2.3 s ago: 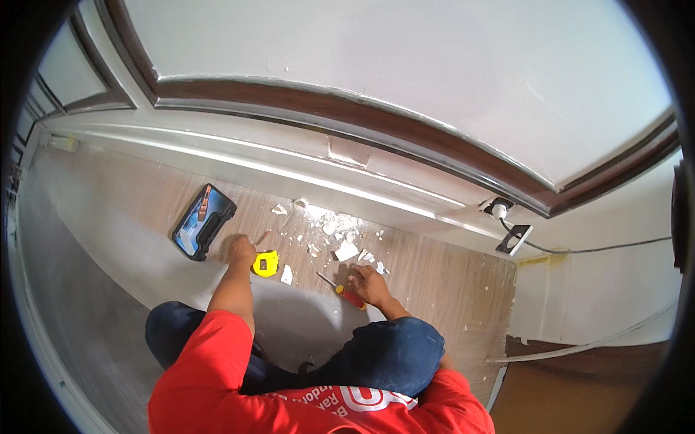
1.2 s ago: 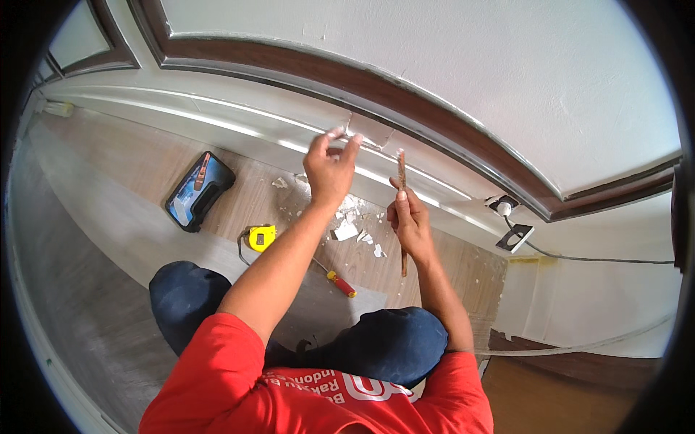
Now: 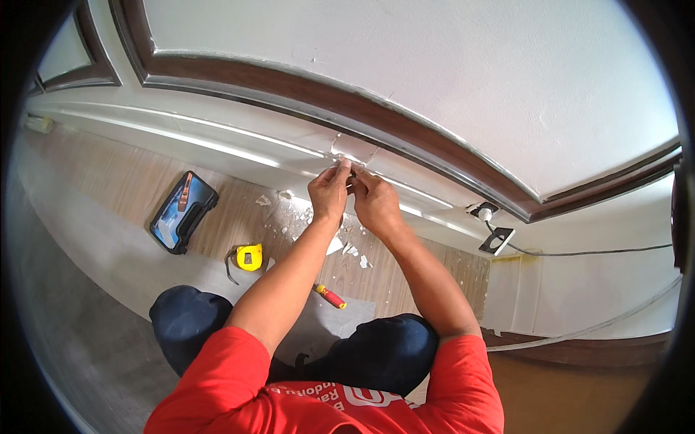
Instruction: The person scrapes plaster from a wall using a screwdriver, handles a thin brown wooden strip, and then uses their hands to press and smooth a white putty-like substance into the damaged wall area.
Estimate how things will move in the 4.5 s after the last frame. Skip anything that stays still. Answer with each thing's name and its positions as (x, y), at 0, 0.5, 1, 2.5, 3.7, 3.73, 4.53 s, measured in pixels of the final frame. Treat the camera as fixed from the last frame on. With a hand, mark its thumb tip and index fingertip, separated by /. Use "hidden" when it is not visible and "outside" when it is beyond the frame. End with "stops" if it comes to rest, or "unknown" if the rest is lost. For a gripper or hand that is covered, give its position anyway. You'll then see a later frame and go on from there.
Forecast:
thin reddish-brown hacksaw blade strip: (358, 182) (385, 248) (392, 251) (366, 186) (401, 268) (401, 271) (398, 260)
left hand: (346, 161)/(351, 164) (353, 166)/(358, 169) (356, 167)/(359, 172) (358, 167)/(363, 177) (357, 168)/(360, 176) (354, 167)/(357, 175) (359, 169)/(362, 178)

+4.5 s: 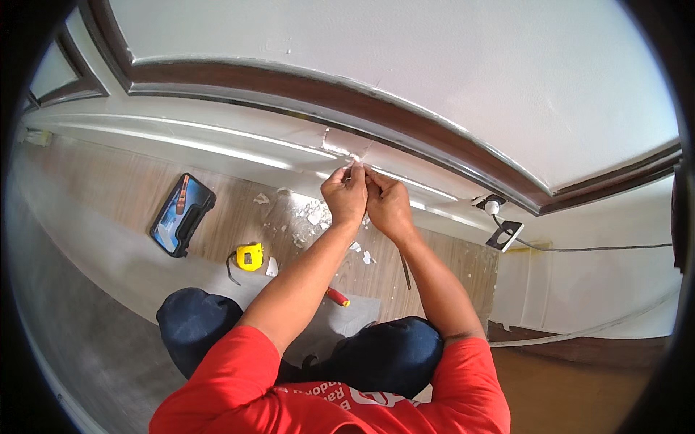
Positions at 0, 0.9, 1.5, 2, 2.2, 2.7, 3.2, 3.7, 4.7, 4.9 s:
thin reddish-brown hacksaw blade strip: (402, 258) (397, 259) (396, 262) (406, 266) (405, 267) (405, 269) (408, 274) (406, 271) (402, 265) (397, 263)
left hand: (358, 164)/(362, 173) (349, 163)/(354, 173) (343, 159)/(347, 167) (354, 161)/(358, 170) (343, 157)/(349, 166) (347, 159)/(351, 170) (351, 158)/(355, 169) (346, 158)/(353, 169) (356, 162)/(357, 173) (357, 161)/(359, 171)
right hand: (368, 180)/(364, 168) (360, 180)/(357, 168) (355, 177)/(351, 163) (365, 179)/(361, 166) (356, 174)/(352, 162) (359, 176)/(355, 163) (362, 175)/(358, 164) (360, 175)/(355, 164) (366, 181)/(362, 169) (367, 180)/(364, 169)

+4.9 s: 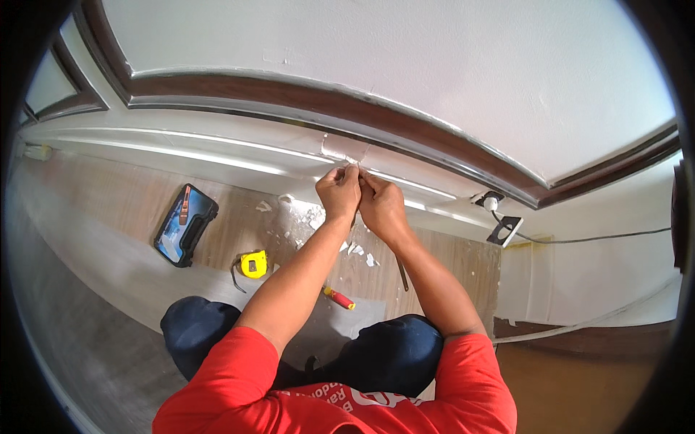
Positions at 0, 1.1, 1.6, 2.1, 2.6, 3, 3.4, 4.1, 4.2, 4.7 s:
thin reddish-brown hacksaw blade strip: (399, 263) (380, 244) (381, 246) (386, 249) (403, 251) (373, 185) (363, 177) (320, 193) (317, 198) (320, 241)
left hand: (355, 164)/(357, 174) (360, 167)/(362, 173) (345, 166)/(349, 176) (352, 164)/(354, 173) (360, 171)/(357, 178) (358, 181)/(341, 156) (356, 181)/(351, 169) (323, 163)/(325, 162) stops
right hand: (365, 182)/(362, 172) (363, 184)/(364, 173) (355, 186)/(355, 172) (362, 181)/(359, 170) (379, 191)/(379, 182) (379, 195)/(374, 196) (374, 190)/(369, 190) (326, 173)/(325, 159) stops

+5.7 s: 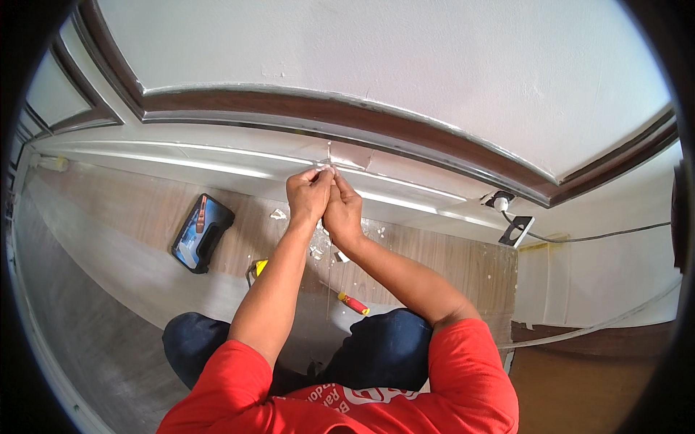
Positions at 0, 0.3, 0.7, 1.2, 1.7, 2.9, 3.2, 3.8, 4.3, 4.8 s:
thin reddish-brown hacksaw blade strip: (329, 247) (328, 247) (327, 244) (332, 246) (331, 244) (375, 241) (381, 242) (393, 241) (402, 241) (406, 239)
left hand: (329, 170)/(333, 175) (327, 172)/(330, 175) (329, 168)/(331, 169) (332, 169)/(335, 177) (329, 169)/(331, 176) (331, 140)/(338, 143) (350, 149)/(354, 156) (360, 143)/(360, 138) stops
right hand: (330, 181)/(328, 167) (329, 183)/(327, 169) (329, 179)/(331, 166) (333, 179)/(330, 167) (330, 180)/(328, 167) (384, 181)/(372, 184) (388, 183)/(378, 179) (396, 185)/(391, 174) (397, 186)/(395, 173) (388, 183)/(392, 168)

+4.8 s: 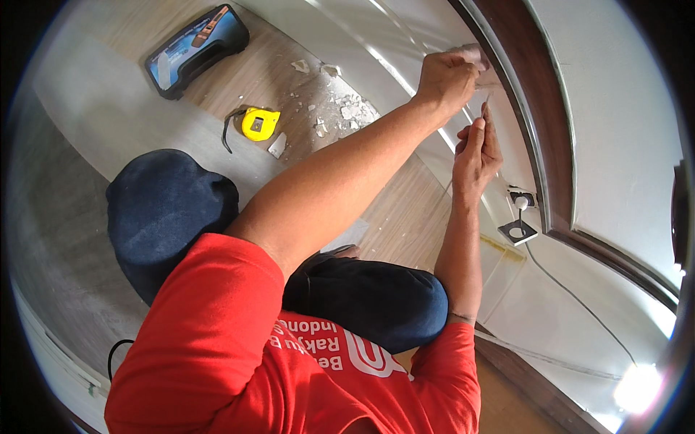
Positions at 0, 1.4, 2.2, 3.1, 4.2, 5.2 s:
thin reddish-brown hacksaw blade strip: (453, 178) (476, 187) (471, 202) (477, 180) (475, 184) (490, 170)
left hand: (478, 67)/(478, 62) (488, 78)/(492, 84) (498, 83)/(499, 81) (490, 75)/(491, 72) (490, 68)/(495, 85) (493, 71)/(496, 81)
right hand: (479, 120)/(482, 108) (494, 101)/(492, 90) (481, 137)/(485, 136) (497, 132)/(486, 135) (500, 133)/(489, 128) (518, 134)/(507, 127)

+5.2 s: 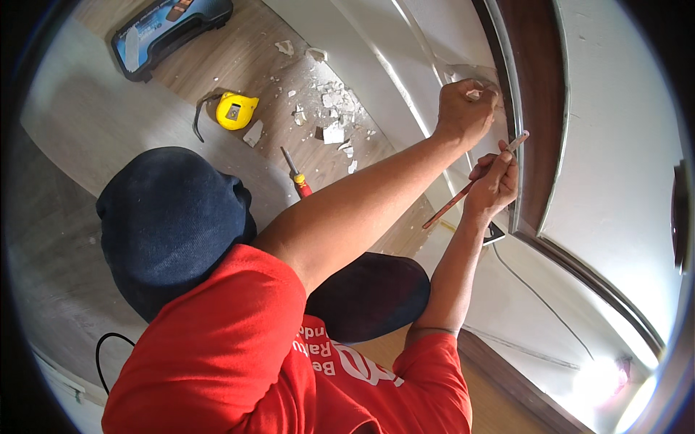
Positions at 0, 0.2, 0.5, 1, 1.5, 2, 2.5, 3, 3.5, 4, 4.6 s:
left hand: (496, 92)/(496, 100) (497, 91)/(498, 98) (498, 93)/(500, 94) (500, 91)/(501, 96) (499, 88)/(500, 87) (496, 93)/(498, 86) (496, 93)/(494, 77) (497, 82)/(500, 81) (493, 74)/(500, 84) (495, 83)/(496, 94) (491, 85)/(491, 81)

